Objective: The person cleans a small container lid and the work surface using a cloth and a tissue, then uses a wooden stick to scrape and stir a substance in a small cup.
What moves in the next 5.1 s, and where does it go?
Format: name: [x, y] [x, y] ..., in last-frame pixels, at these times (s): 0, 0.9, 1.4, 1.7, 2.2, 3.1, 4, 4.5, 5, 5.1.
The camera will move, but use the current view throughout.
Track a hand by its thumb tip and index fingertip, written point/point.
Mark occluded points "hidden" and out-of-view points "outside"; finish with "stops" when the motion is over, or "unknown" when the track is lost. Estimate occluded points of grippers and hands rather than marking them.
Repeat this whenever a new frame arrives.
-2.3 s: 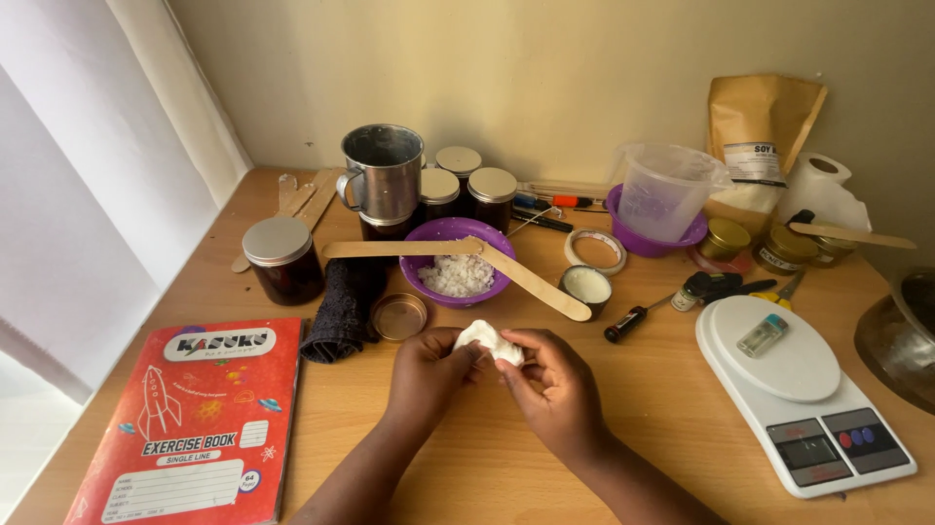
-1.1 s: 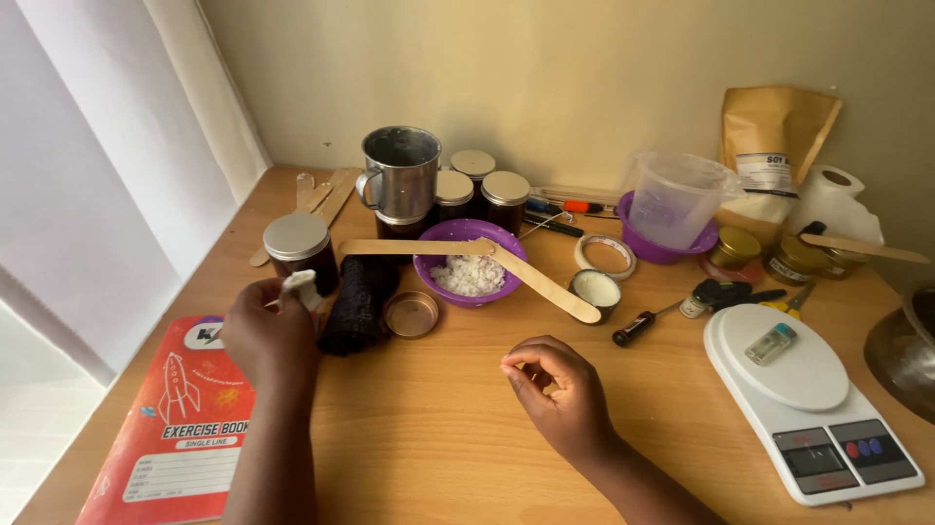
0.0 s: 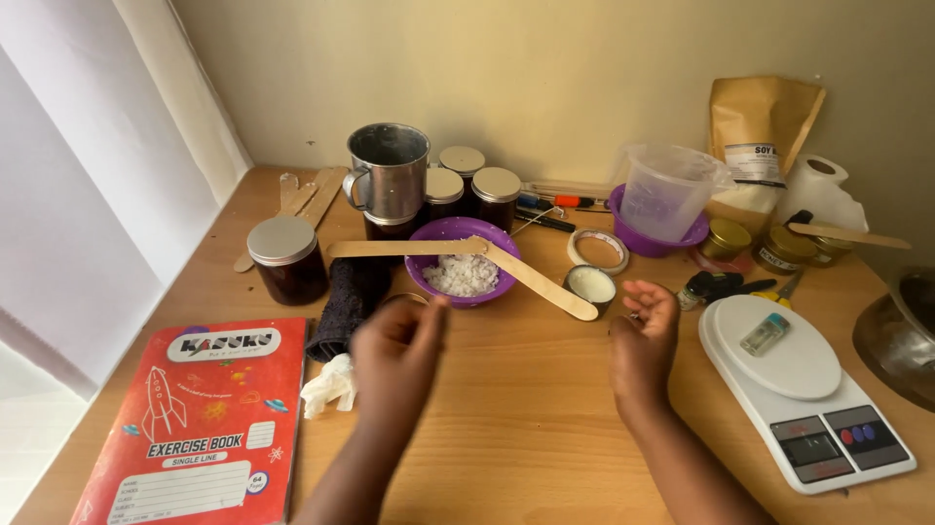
small cup of white wax: [590, 289] [591, 295] [585, 361] [583, 367] [583, 367] [583, 367] [532, 365] [535, 358] [528, 363] [528, 364]
wide wooden stick: [406, 248] [406, 248] [406, 248] [406, 248] [406, 248] [423, 274] [445, 264] [573, 343] [652, 321] [637, 331]
wide wooden stick: [536, 280] [536, 280] [536, 280] [538, 278] [577, 278] [572, 265] [544, 266] stops
purple bowl of wax flakes: [462, 262] [462, 262] [462, 262] [465, 261] [479, 269] [489, 280] stops
left hand: [436, 303]/[441, 326] [512, 353]/[494, 380] [461, 323]/[462, 292] [462, 339]/[460, 300] [480, 345]/[482, 316] [427, 297]/[413, 281] [469, 340]/[420, 251] [591, 473]/[596, 366] [526, 403]/[499, 347] [536, 411]/[515, 333]
right hand: [622, 327]/[645, 288] [568, 314]/[612, 265] [584, 382]/[607, 290] [576, 313]/[589, 288] [632, 289]/[644, 271] [631, 291]/[657, 260] [576, 311]/[564, 339] [576, 380]/[607, 345] [679, 320]/[705, 298] [667, 323]/[691, 299]

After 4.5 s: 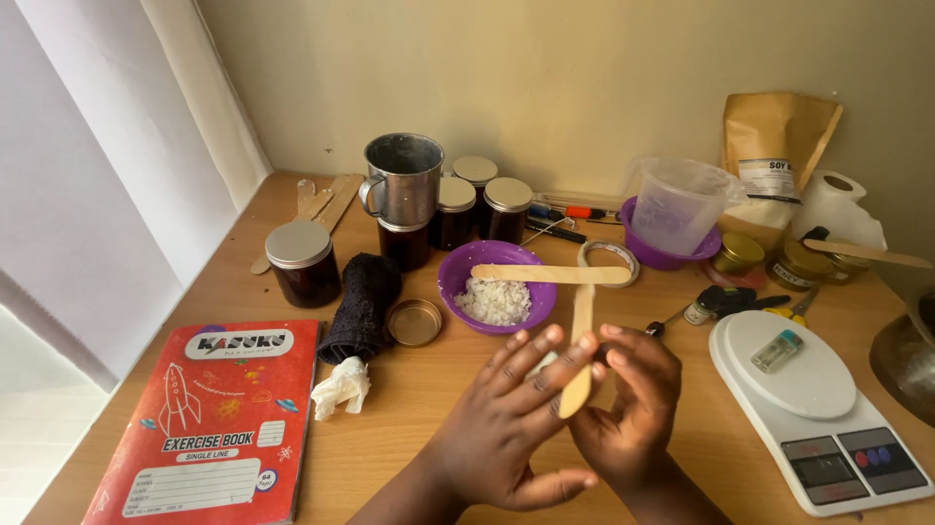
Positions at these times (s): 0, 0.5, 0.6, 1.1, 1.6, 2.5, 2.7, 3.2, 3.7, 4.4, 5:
small cup of white wax: [542, 366] [535, 372] [535, 373] [533, 375] [533, 375] [532, 376] [533, 377] [534, 384] [535, 386] [537, 386] [534, 395]
wide wooden stick: [580, 350] [659, 332] [644, 341] [631, 350] [626, 354] [622, 360] [627, 354] [636, 349] [626, 356] [632, 361] [615, 366]
left hand: [596, 483]/[603, 376] [532, 412]/[506, 355] [542, 420]/[523, 342] [530, 409]/[533, 351] [540, 414]/[531, 351] [539, 416]/[531, 353] [535, 415]/[531, 352] [534, 425]/[529, 353] [524, 421]/[533, 352] [534, 430]/[531, 352] [538, 446]/[534, 362]
right hand: [582, 390]/[614, 355] [687, 333]/[714, 312] [675, 336]/[699, 313] [644, 343]/[665, 317] [645, 345]/[675, 316] [632, 350]/[660, 324] [639, 344]/[665, 319] [658, 337]/[681, 313] [639, 333]/[664, 336] [639, 344]/[658, 331] [659, 339]/[647, 318]

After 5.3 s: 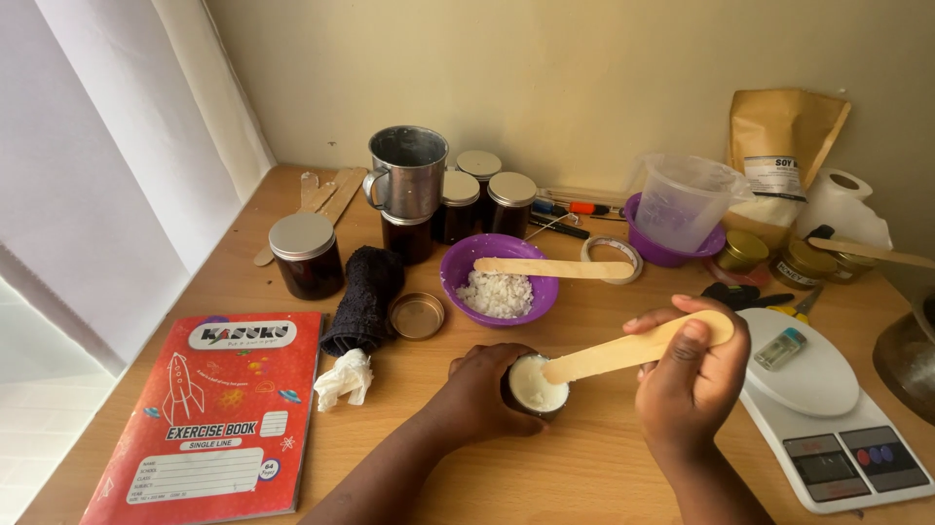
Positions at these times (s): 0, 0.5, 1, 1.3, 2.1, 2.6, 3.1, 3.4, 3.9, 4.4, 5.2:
wide wooden stick: [637, 349] [628, 366] [622, 363] [622, 356] [612, 342] [640, 339] [634, 354] [623, 360] [616, 352] [614, 344] [610, 339]
left hand: [541, 431]/[541, 359] [540, 430]/[544, 363] [539, 430]/[543, 363] [539, 430]/[543, 364] [539, 431]/[545, 366] [528, 426]/[518, 358] [539, 429]/[536, 360] [539, 431]/[540, 361] [539, 430]/[543, 366] [539, 432]/[543, 366] [537, 428]/[537, 351]
right hand: [695, 324]/[681, 308] [675, 364]/[662, 343] [666, 358]/[648, 343] [667, 345]/[652, 335] [662, 307]/[643, 308] [717, 313]/[687, 313] [689, 345]/[669, 333] [671, 356]/[649, 345] [660, 337]/[644, 332] [667, 317]/[648, 316] [673, 293]/[649, 302]

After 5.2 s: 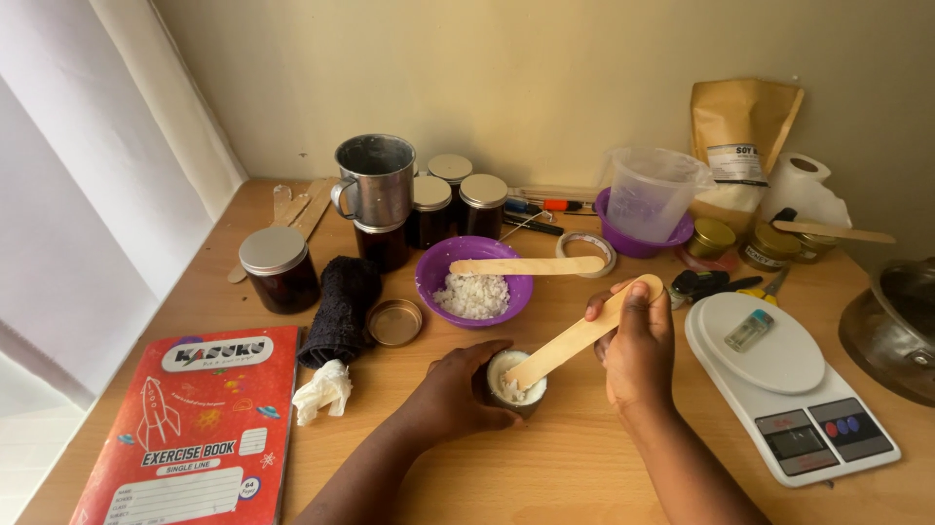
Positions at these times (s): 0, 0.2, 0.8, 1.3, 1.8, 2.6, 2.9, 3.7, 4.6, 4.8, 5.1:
wide wooden stick: [584, 332] [596, 329] [602, 343] [588, 351] [590, 342] [587, 333] [603, 329] [587, 355] [584, 337] [601, 342] [607, 351]
left hand: [518, 425]/[516, 349] [511, 427]/[506, 336] [516, 426]/[516, 355] [513, 428]/[517, 355] [513, 427]/[518, 358] [514, 426]/[524, 361] [496, 422]/[509, 340] [515, 433]/[517, 360] [510, 434]/[506, 344] [507, 427]/[513, 359] [512, 433]/[517, 357]
right hand: [641, 283]/[619, 294] [658, 287]/[636, 291] [652, 330]/[635, 322] [629, 340]/[614, 334] [632, 325]/[618, 319] [638, 286]/[619, 296] [664, 294]/[640, 300] [625, 349]/[609, 341] [647, 295]/[623, 303] [658, 327]/[638, 321] [658, 348]/[643, 334]

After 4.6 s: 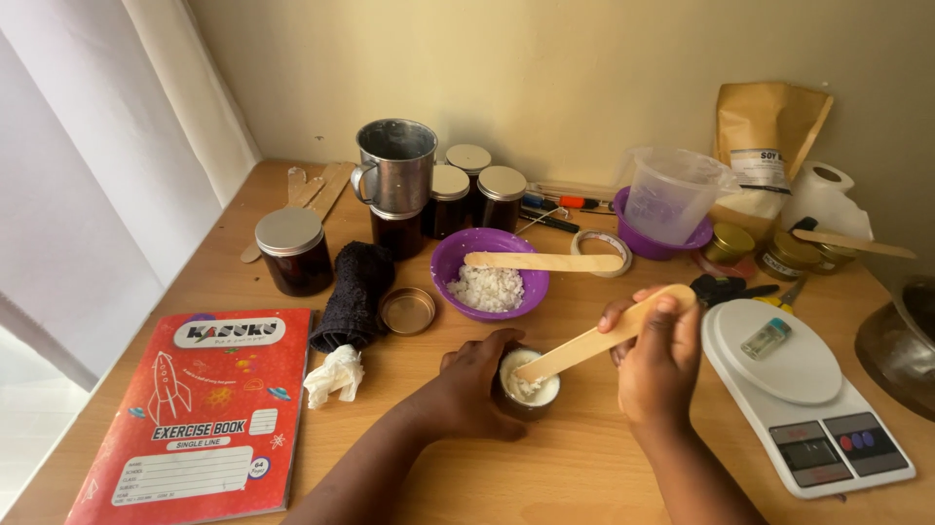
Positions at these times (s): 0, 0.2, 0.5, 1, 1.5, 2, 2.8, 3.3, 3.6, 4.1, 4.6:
wide wooden stick: [603, 335] [624, 341] [631, 350] [639, 343] [642, 355] [643, 349] [640, 350] [622, 350] [614, 345] [605, 338] [612, 344]
left hand: [521, 429]/[520, 338] [519, 422]/[527, 354] [524, 428]/[531, 352] [533, 426]/[531, 357] [533, 427]/[528, 355] [533, 427]/[530, 356] [533, 428]/[529, 357] [533, 430]/[531, 357] [531, 431]/[532, 357] [531, 432]/[532, 362] [522, 427]/[521, 339]
right hand: [671, 296]/[645, 303] [685, 329]/[662, 322] [687, 349]/[668, 335] [698, 333]/[680, 327] [696, 342]/[680, 336] [697, 330]/[684, 329] [690, 330]/[678, 329] [669, 329]/[650, 331] [658, 325]/[644, 324] [651, 305]/[634, 309] [669, 321]/[650, 319]

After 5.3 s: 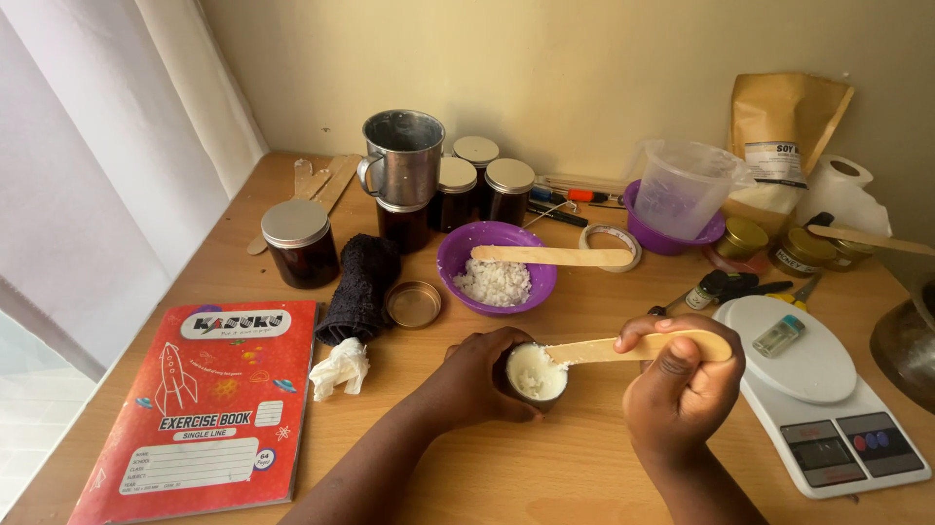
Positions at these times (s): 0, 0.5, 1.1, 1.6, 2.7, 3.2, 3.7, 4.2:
wide wooden stick: [638, 349] [615, 342] [629, 335] [630, 350] [612, 327] [635, 328] [641, 341] [626, 348]
left hand: [536, 422]/[534, 350] [537, 422]/[537, 350] [519, 409]/[526, 338] [537, 418]/[533, 348] [531, 416]/[533, 343] [523, 411]/[529, 337] [538, 418]/[530, 347] [537, 420]/[534, 347]
right hand: [690, 339]/[669, 331] [659, 327]/[646, 321] [692, 312]/[669, 310] [674, 345]/[658, 333] [661, 291]/[637, 293] [710, 298]/[681, 295] [697, 336]/[675, 326] [672, 344]/[650, 337]

